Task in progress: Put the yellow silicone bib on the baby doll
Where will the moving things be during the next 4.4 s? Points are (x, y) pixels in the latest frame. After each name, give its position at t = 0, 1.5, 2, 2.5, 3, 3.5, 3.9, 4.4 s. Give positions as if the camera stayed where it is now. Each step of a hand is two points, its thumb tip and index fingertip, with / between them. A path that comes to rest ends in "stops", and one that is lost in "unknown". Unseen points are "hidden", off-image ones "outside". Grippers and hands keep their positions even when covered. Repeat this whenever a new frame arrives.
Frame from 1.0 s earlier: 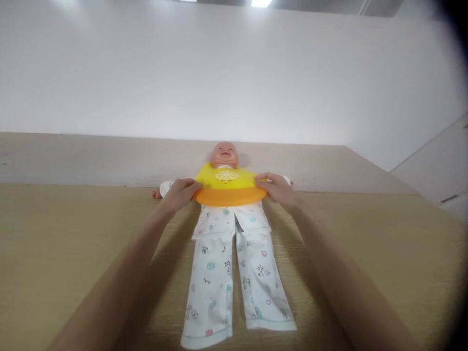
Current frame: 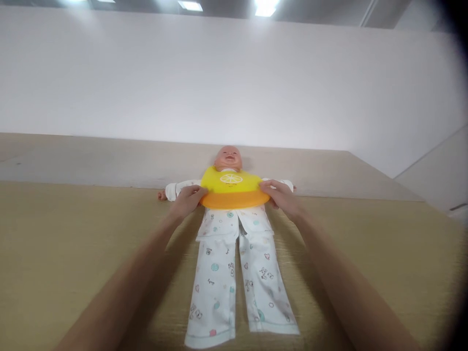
left hand: (207, 189)/(200, 199) (186, 192)/(192, 199) (189, 191)/(192, 201) (190, 192)/(190, 204) (191, 192)/(189, 205) (201, 161)/(200, 163) (207, 159)/(208, 163) (212, 153)/(215, 160)

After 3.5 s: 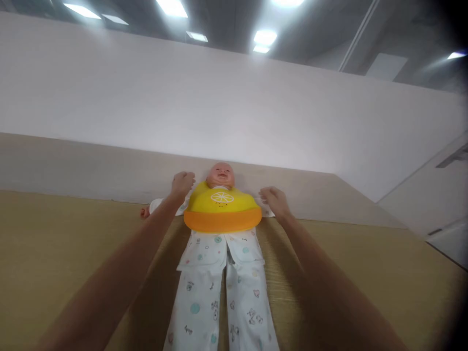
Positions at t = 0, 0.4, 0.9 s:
left hand: (194, 177)/(193, 179) (201, 175)/(202, 179) (207, 169)/(209, 176)
right hand: (263, 191)/(262, 193) (245, 180)/(243, 183) unknown

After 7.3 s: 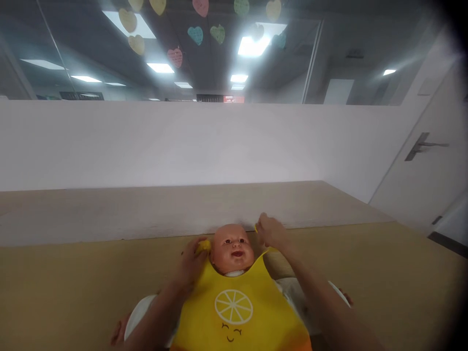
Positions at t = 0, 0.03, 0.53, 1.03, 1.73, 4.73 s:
yellow silicone bib: (235, 314) (235, 314) (234, 312) (234, 313) (234, 313) (429, 306)
left hand: (206, 248)/(206, 239) (205, 246)/(204, 237) (223, 251)/(227, 245) (212, 262)/(220, 245) (226, 262)/(225, 254) (238, 281)/(240, 279)
right hand: (261, 222)/(261, 224) (261, 222)/(261, 224) (224, 262)/(235, 245) (233, 256)/(222, 246) (236, 259)/(233, 264) (447, 265)/(445, 258)

